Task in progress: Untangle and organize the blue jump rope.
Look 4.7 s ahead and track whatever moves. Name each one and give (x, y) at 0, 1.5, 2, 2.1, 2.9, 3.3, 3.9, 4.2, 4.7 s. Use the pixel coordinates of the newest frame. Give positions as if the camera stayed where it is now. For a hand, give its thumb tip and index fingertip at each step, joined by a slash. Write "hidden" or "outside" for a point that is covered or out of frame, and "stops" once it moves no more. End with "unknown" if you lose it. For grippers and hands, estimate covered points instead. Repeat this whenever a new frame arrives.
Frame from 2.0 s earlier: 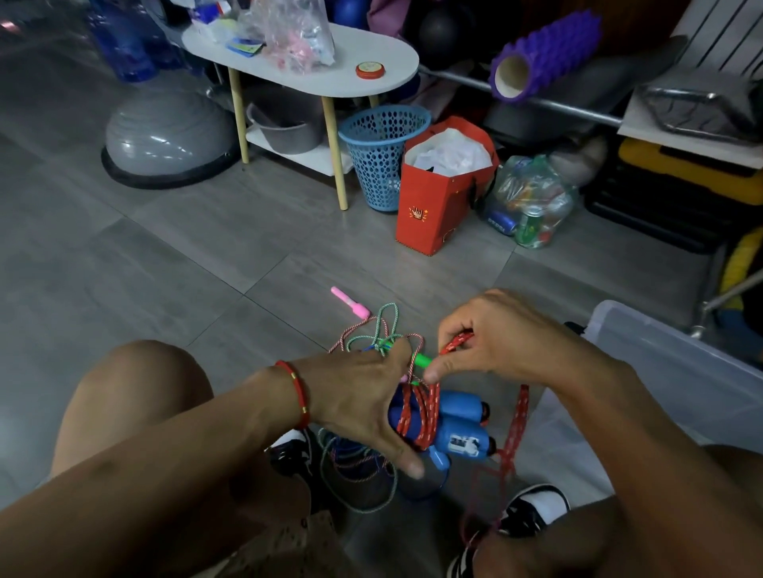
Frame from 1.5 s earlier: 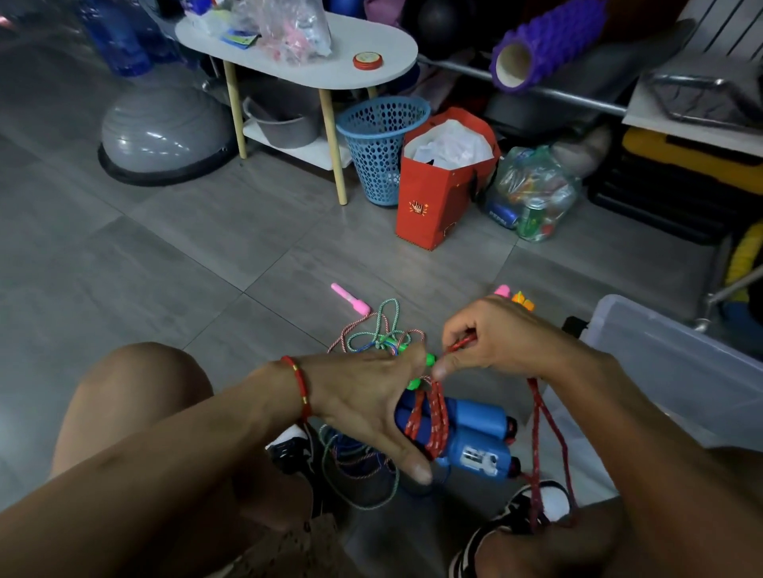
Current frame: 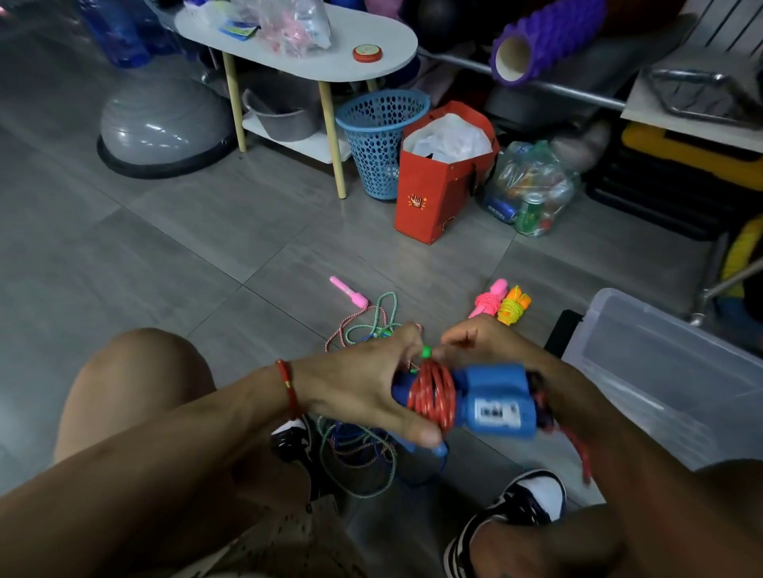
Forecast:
blue-handled jump rope with red cord: (444, 396) (411, 343) (410, 353) (419, 413) (423, 378) (408, 310) (396, 286) (403, 286) (405, 283)
left hand: (440, 440)/(422, 368) (408, 312)/(431, 395) (407, 343)/(422, 391) (417, 419)/(426, 410) (419, 407)/(405, 341) (403, 311)/(433, 351) (383, 264)/(433, 304) (394, 272)/(431, 301) (383, 265)/(400, 287)
right hand: (432, 354)/(441, 367) (426, 340)/(457, 347) (445, 325)/(445, 326) (454, 322)/(445, 331) (447, 326)/(441, 320) (440, 323)/(437, 331) (389, 337)/(416, 313) (413, 316)/(421, 310) (424, 312)/(433, 310)

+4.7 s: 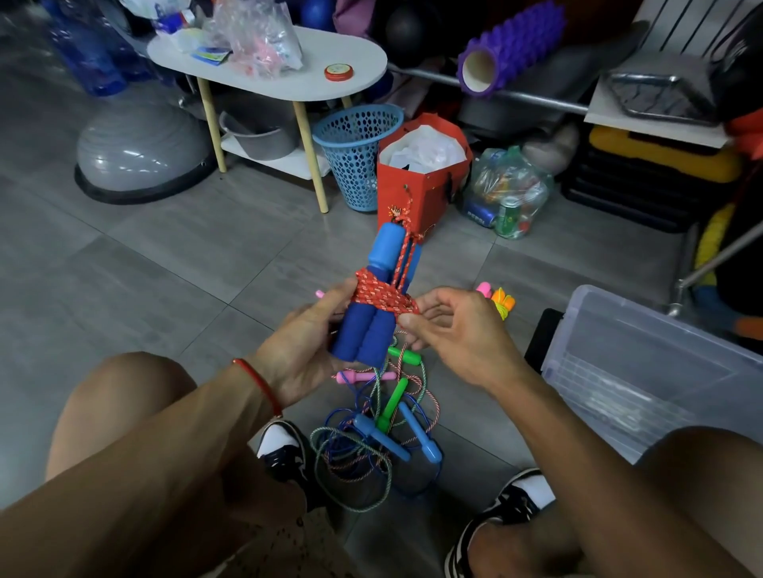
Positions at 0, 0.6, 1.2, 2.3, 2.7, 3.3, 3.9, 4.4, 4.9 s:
blue-handled jump rope with red cord: (381, 294) (383, 330) (377, 322) (380, 320) (402, 300) (395, 305) (397, 319) (390, 306) (403, 310)
left hand: (358, 278)/(378, 298) (407, 345)/(408, 318) (398, 319)/(399, 323) (392, 307)/(402, 296) (394, 302)/(405, 284) (395, 348)/(411, 312) (410, 355)/(387, 286) (392, 350)/(393, 331) (410, 357)/(396, 301)
right hand: (402, 321)/(411, 319) (412, 327)/(411, 330) (412, 327)/(404, 315) (399, 322)/(409, 330) (425, 292)/(419, 300) (418, 326)/(442, 356) (437, 333)/(431, 352) (431, 327)/(424, 349) (448, 336)/(431, 340)

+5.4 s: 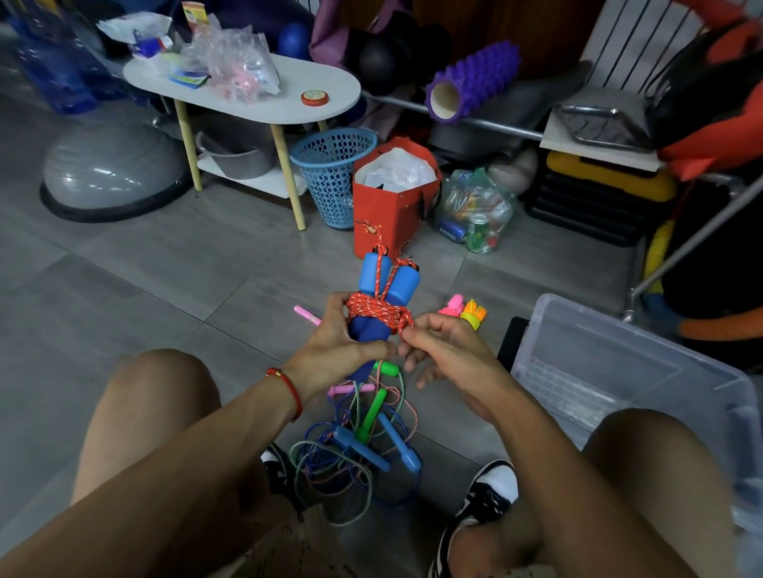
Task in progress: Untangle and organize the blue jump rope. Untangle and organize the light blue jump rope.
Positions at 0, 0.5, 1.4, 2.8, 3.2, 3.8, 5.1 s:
blue-handled jump rope with red cord: (378, 310) (393, 303) (429, 296) (424, 304) stops
light blue jump rope: (373, 449) (373, 449) (373, 449) (355, 446) (352, 442) (407, 306) (393, 323)
left hand: (396, 352)/(368, 302) (401, 345)/(378, 295) (437, 313)/(426, 311) unknown
right hand: (403, 334)/(401, 342) (456, 300)/(452, 320) (481, 321)/(482, 320) (364, 457)/(372, 447) (358, 450)/(368, 431) (415, 265)/(412, 270) (411, 332)/(411, 328)

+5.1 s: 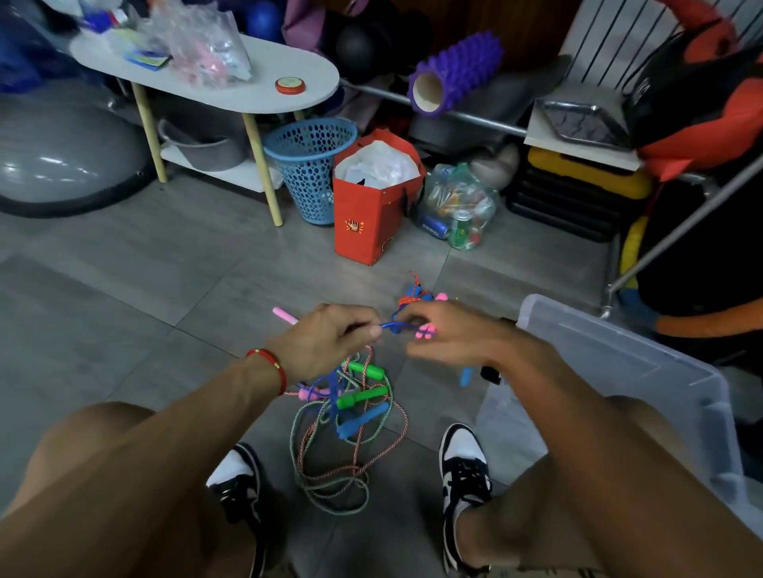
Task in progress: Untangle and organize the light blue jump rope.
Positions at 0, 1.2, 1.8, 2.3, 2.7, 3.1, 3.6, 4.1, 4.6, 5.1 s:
light blue jump rope: (384, 334) (377, 307) (367, 328) (361, 365) (363, 346) (364, 341) (368, 341) (363, 364) (364, 392) (376, 375)
left hand: (376, 328)/(371, 343) (356, 319)/(338, 329) (371, 310)/(360, 319) (353, 324)/(345, 335) (336, 330)/(330, 331) (280, 386)/(271, 378) (339, 257)/(331, 275) (366, 315)/(360, 334) (321, 350)/(305, 347) (340, 347)/(337, 338)
right hand: (406, 348)/(404, 341) (444, 235)/(434, 258) (373, 310)/(388, 322) (416, 340)/(400, 299) (434, 242)/(421, 274) (452, 246)/(429, 261) (443, 264)/(482, 287) (377, 321)/(364, 310) (455, 317)/(445, 327) (419, 265)/(407, 290)

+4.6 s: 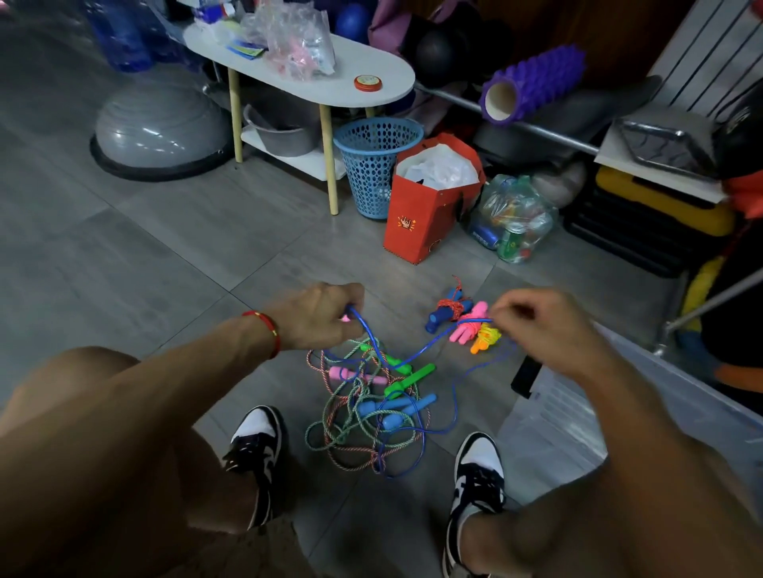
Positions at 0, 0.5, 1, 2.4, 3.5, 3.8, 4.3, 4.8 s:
light blue jump rope: (397, 369) (413, 353) (407, 367) (370, 351) (419, 329) (416, 332) (386, 336) (357, 366)
left hand: (363, 325)/(349, 320) (381, 325)/(380, 315) (407, 303)/(398, 302) (380, 324)/(378, 301) (423, 319)/(437, 326) (427, 329)/(438, 329) (384, 350)/(399, 343) (326, 390)/(346, 393)
right hand: (496, 315)/(485, 323) (470, 256)/(456, 276) (461, 311)/(452, 269) (428, 405)/(419, 391) (423, 348)/(431, 358) (400, 361)/(420, 365) (456, 302)/(458, 283) (399, 378)/(395, 369)

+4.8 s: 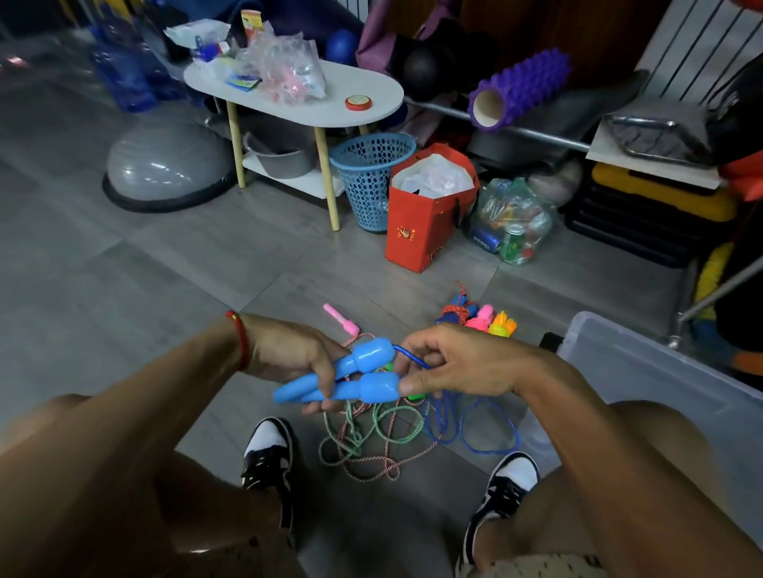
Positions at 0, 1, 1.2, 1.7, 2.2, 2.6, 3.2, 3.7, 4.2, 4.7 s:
light blue jump rope: (358, 374) (343, 373) (287, 304) (273, 310) (336, 378) (282, 309) (342, 392) (300, 352) (289, 344) (305, 362)
left hand: (329, 399)/(350, 402) (383, 343)/(367, 368) (298, 271)/(282, 296) (251, 279)/(254, 297) (369, 319)/(367, 355) (263, 258)/(270, 279) (363, 336)/(374, 354) (301, 296)/(303, 315) (270, 291)/(279, 312) (312, 319)/(312, 340)
right hand: (399, 383)/(395, 375) (405, 336)/(433, 364) (439, 306)/(461, 334) (453, 276)/(473, 306) (370, 308)/(401, 336) (440, 330)/(457, 359) (363, 349)/(390, 374) (433, 346)/(446, 376) (480, 349)/(481, 359) (486, 370)/(483, 352)

